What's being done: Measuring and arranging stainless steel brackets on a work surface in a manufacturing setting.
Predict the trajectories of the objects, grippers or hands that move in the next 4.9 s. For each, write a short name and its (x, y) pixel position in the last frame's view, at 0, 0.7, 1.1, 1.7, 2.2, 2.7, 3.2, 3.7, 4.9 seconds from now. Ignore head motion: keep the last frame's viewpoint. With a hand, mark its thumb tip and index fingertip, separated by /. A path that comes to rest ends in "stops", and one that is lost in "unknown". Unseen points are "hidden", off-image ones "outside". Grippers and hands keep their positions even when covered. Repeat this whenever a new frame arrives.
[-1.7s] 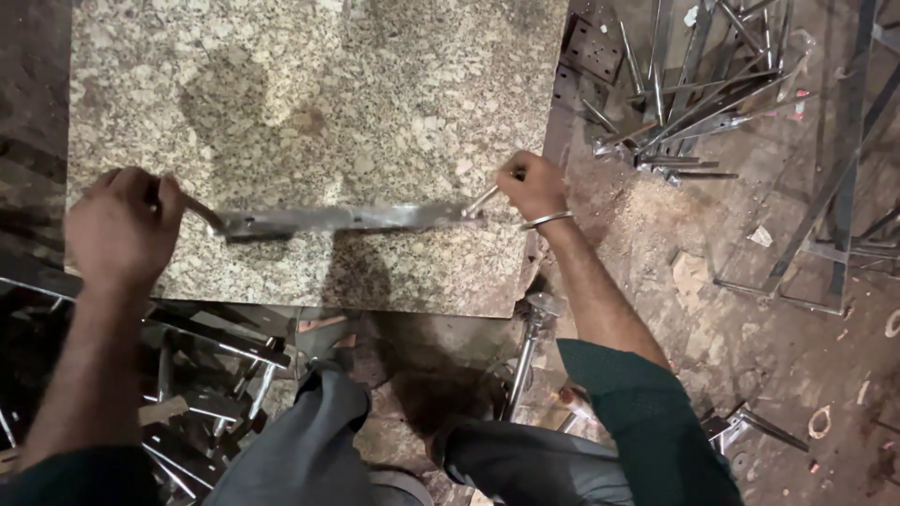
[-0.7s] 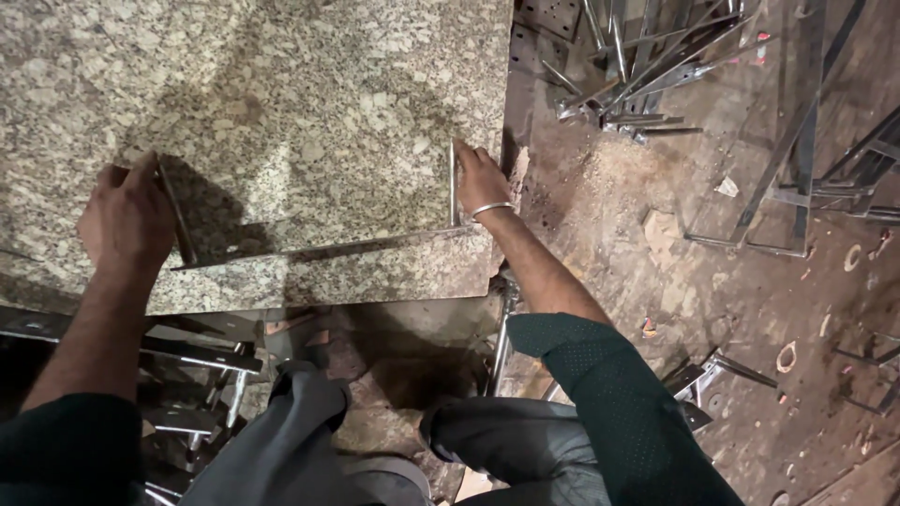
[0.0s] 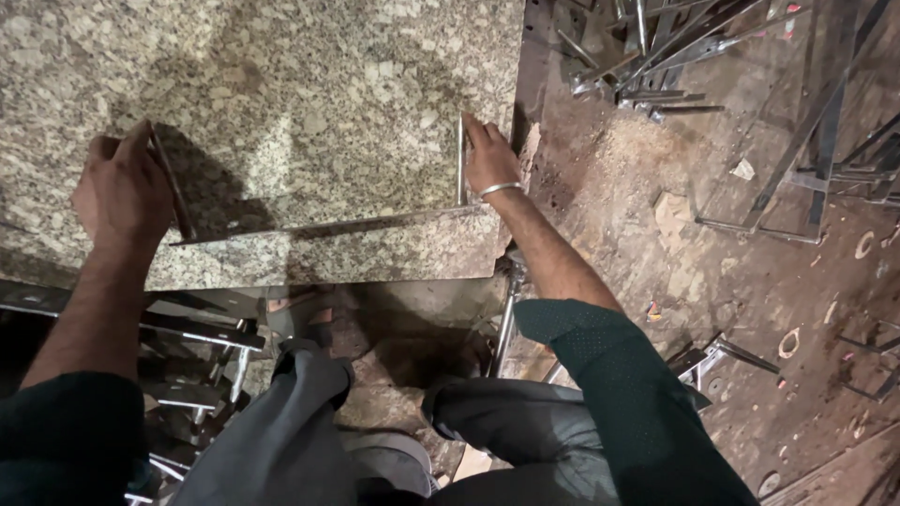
steel flat bar bracket with two end rods: (328, 229) (295, 239) (291, 252) (271, 257) (299, 237) (305, 241) (293, 262) (288, 131) (247, 146)
left hand: (147, 154)/(150, 133) (133, 150)/(94, 118) (99, 155)/(98, 125) (98, 166)/(94, 124) (92, 171)/(94, 141) (108, 156)/(88, 131) (136, 170)/(103, 149) (121, 156)/(105, 151) (140, 269)/(107, 237)
right hand: (476, 153)/(467, 111) (449, 159)/(449, 110) (453, 152)/(457, 107) (447, 154)/(452, 107) (440, 163)/(447, 118) (440, 166)/(449, 119) (438, 176)/(452, 125) (471, 140)/(479, 132) (435, 116)/(436, 78)

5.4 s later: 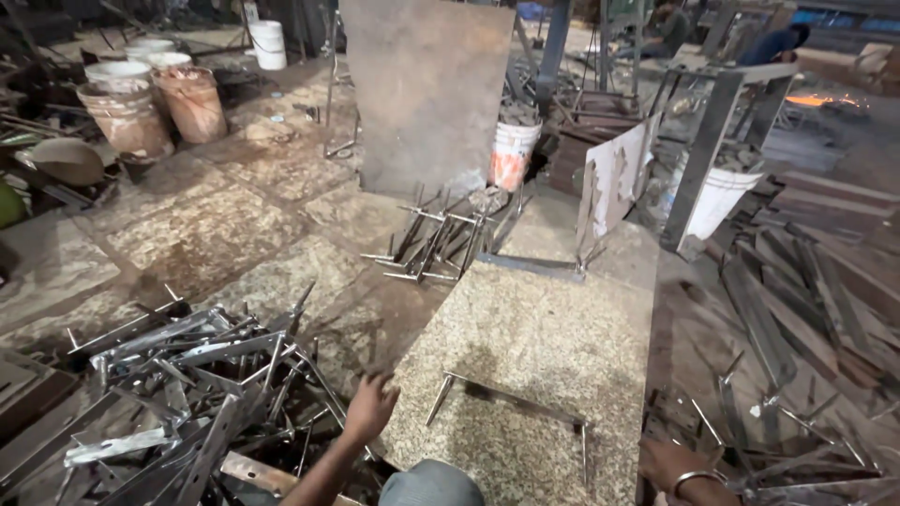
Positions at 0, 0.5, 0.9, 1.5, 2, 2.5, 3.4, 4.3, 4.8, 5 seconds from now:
steel flat bar bracket with two end rods: (516, 402) (516, 402) (513, 377) (526, 387) (531, 390) (535, 373) (528, 378) (512, 379) (538, 390) (529, 388)
left hand: (398, 387)/(389, 373) (516, 299)/(508, 282) (547, 374)/(547, 352) (536, 391)/(533, 374) (537, 392)/(544, 393) (543, 386)/(541, 367) (537, 388)/(533, 369) (505, 387)/(510, 385) (540, 408)/(537, 393) (532, 407)/(527, 394)
right hand: (640, 467)/(639, 439) (616, 460)/(611, 439) (621, 455)/(614, 442) (626, 478)/(624, 454) (616, 496)/(619, 467) (641, 473)/(639, 446) (644, 480)/(642, 459) (651, 452)/(656, 436) outside outside

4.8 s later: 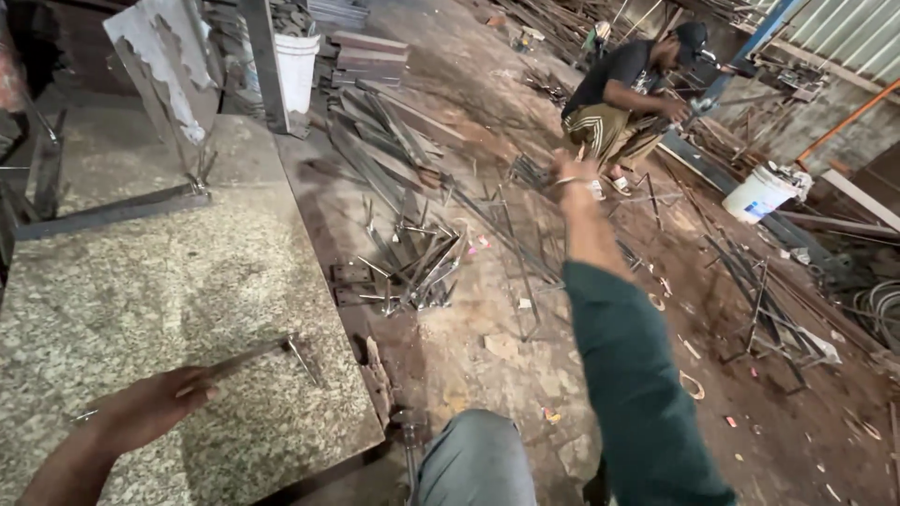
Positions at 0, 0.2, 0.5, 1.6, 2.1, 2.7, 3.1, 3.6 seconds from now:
steel flat bar bracket with two end rods: (201, 377) (190, 382) (183, 386) (177, 377) (177, 382) (134, 401) (155, 385) (169, 381)
left hand: (218, 391)/(208, 377) (209, 396)/(198, 387) (171, 377)/(199, 376) (190, 389)/(181, 375) (191, 393)/(183, 382) (166, 389)/(145, 401) (177, 380)/(165, 367) (184, 375)/(172, 360)
right hand: (558, 150)/(571, 150) (518, 163)/(529, 156) (378, 325)/(359, 297) (339, 375)/(329, 355) (341, 375)/(330, 356) (321, 375)/(309, 359) (333, 369)/(323, 354) (340, 366)/(331, 351)

